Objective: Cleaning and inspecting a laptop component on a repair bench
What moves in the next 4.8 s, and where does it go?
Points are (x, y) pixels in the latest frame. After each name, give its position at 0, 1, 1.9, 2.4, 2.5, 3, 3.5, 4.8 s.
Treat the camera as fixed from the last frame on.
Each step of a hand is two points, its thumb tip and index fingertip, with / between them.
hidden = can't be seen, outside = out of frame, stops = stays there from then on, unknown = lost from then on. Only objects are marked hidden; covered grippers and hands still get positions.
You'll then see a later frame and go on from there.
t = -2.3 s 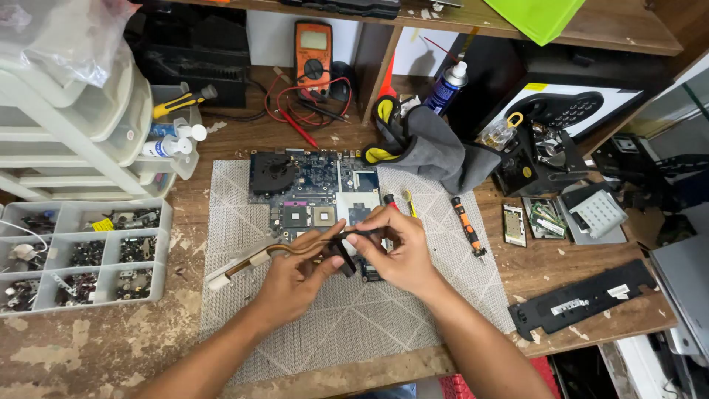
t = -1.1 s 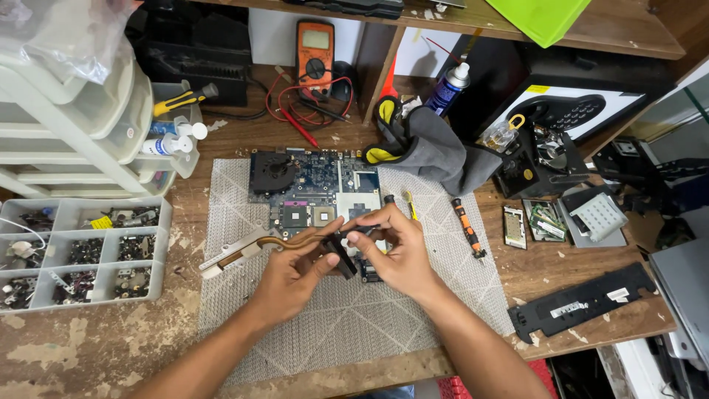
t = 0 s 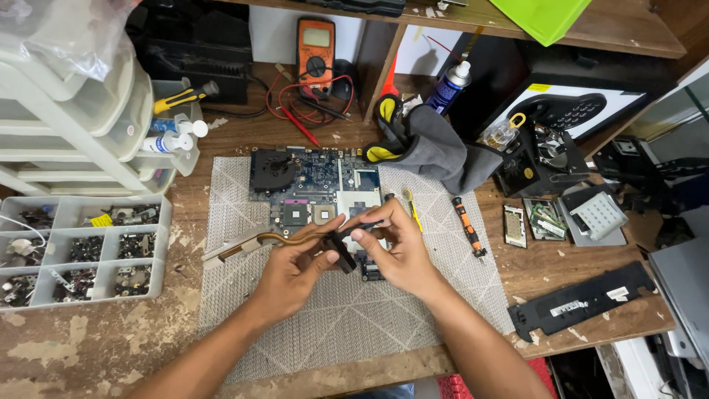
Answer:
small black brush: (368, 226) (369, 235) (365, 243) (367, 235) (371, 234) (369, 238) (372, 232) (365, 238)
right hand: (357, 232)/(365, 222) (350, 240)/(358, 230) (346, 249)/(353, 245) (350, 238)/(361, 231) (352, 238)/(364, 229) (354, 241)/(362, 235) (356, 235)/(366, 228) (348, 239)/(357, 236)

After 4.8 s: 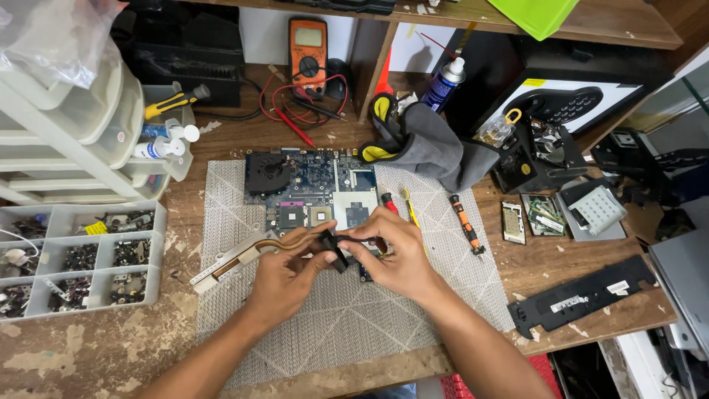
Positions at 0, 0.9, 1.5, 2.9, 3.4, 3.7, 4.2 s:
small black brush: (360, 239) (360, 235) (361, 236) (361, 235) (363, 235) (362, 240) (370, 229)
left hand: (331, 254)/(331, 220) (331, 252)/(332, 220) (333, 253)/(333, 219) (336, 255)/(340, 225) (335, 256)/(339, 224) (335, 256)/(338, 225) (330, 257)/(340, 232)
right hand: (344, 241)/(352, 238) (344, 240)/(355, 235) (340, 240)/(350, 235) (344, 236)/(354, 234) (347, 239)/(353, 238) (347, 244)/(352, 243) (365, 232)/(377, 209)

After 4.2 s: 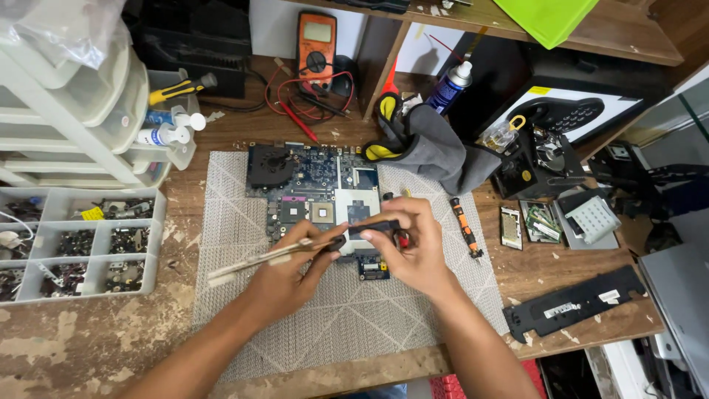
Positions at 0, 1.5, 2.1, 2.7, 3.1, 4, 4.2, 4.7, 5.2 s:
laptop heatsink with copper pipe: (294, 248) (339, 284) (320, 278) (313, 273) (287, 238) (282, 224) (279, 224) (277, 221) (272, 221)
small black brush: (374, 227) (367, 248) (370, 249) (369, 245) (375, 235) (370, 251) (367, 253) (370, 244) (366, 256)
left hand: (332, 253)/(344, 229) (333, 252)/(339, 238) (327, 251)/(336, 235) (332, 267)/(343, 234) (336, 255)/(342, 233) (326, 243)/(334, 230) (321, 241)/(330, 223) (317, 238)/(325, 222) (310, 236)/(315, 216)
right hand: (369, 230)/(382, 208) (357, 251)/(359, 245) (358, 249)/(352, 249) (354, 245)/(354, 241) (366, 239)/(365, 230) (360, 250)/(355, 251) (355, 249)/(346, 252) (364, 245)/(357, 247) (360, 252)/(351, 253)

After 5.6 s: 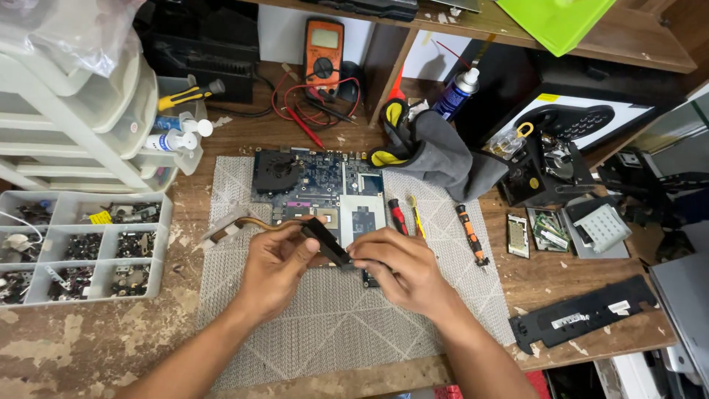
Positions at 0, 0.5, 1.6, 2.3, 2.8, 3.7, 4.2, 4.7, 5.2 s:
laptop heatsink with copper pipe: (277, 227) (284, 227) (300, 226) (302, 229) (305, 228) (302, 227) (303, 226) (306, 221) (321, 232)
small black brush: (368, 264) (361, 259) (370, 262) (366, 250) (366, 238) (362, 243) (369, 234) (361, 248) (370, 252)
left hand: (318, 242)/(322, 223) (327, 248)/(335, 234) (343, 258)/(351, 238) (344, 265)/(352, 248) (343, 257)/(353, 242) (341, 258)/(347, 232) (348, 271)/(341, 232) (344, 272)/(337, 234) (342, 278)/(332, 244)
right hand: (359, 258)/(349, 260) (356, 255)/(349, 257) (357, 261)/(355, 260) (361, 246)/(357, 240) (366, 239)/(361, 233) (357, 241)/(349, 242) (365, 233)/(355, 232) (353, 245)/(343, 247) (361, 246)/(352, 247)

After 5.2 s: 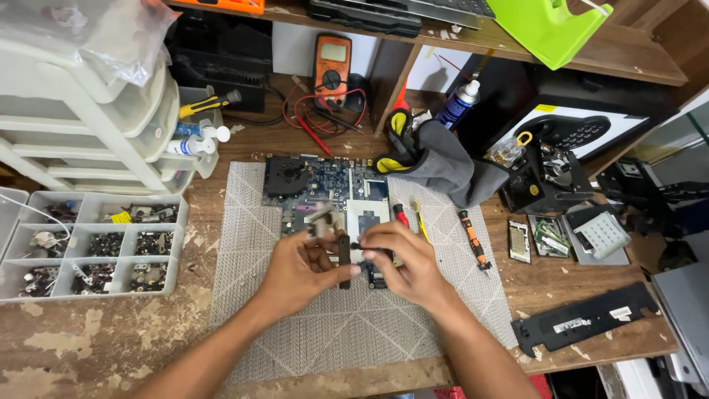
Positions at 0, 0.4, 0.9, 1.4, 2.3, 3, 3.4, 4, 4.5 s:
laptop heatsink with copper pipe: (329, 234) (346, 240) (358, 230) (356, 228) (357, 226) (354, 224) (358, 230) (359, 213) (357, 209)
small black brush: (377, 252) (375, 255) (365, 251) (367, 249) (365, 244) (362, 248) (364, 247) (366, 240) (363, 240)
left hand: (349, 278)/(339, 246) (355, 275)/(335, 248) (354, 272)/(335, 246) (352, 269)/(336, 245) (351, 267)/(334, 242) (352, 260)/(332, 235) (352, 263)/(336, 224) (356, 286)/(344, 223) (351, 278)/(335, 218)

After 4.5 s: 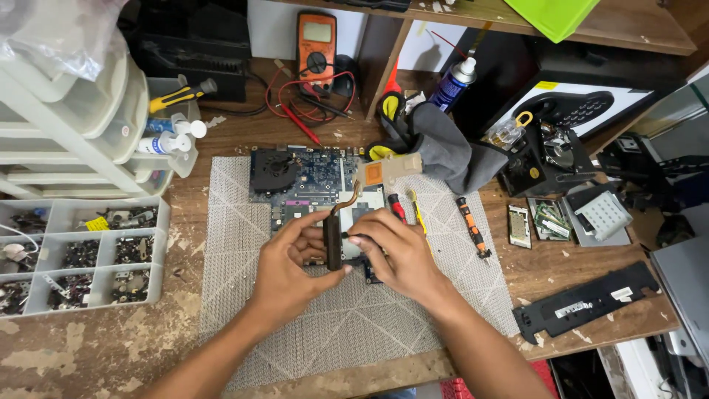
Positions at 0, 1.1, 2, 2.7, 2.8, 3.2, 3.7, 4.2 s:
laptop heatsink with copper pipe: (350, 202) (336, 193) (361, 216) (350, 223) (347, 226) (331, 213) (303, 207) (297, 206)
small black brush: (357, 236) (358, 251) (358, 237) (371, 231) (370, 231) (371, 238) (354, 260) (355, 245)
left hand: (347, 275)/(327, 213) (338, 271)/(313, 210) (331, 275)/(341, 228) (344, 281)/(343, 231) (346, 280)/(344, 225) (346, 272)/(327, 222) (336, 261)/(324, 215) (331, 255)/(318, 212)
right hand: (354, 236)/(347, 238) (354, 252)/(346, 253) (353, 239)/(348, 237) (367, 228)/(359, 227) (364, 231)/(359, 229) (373, 239)/(366, 237) (338, 262)/(336, 261) (357, 248)/(351, 248)

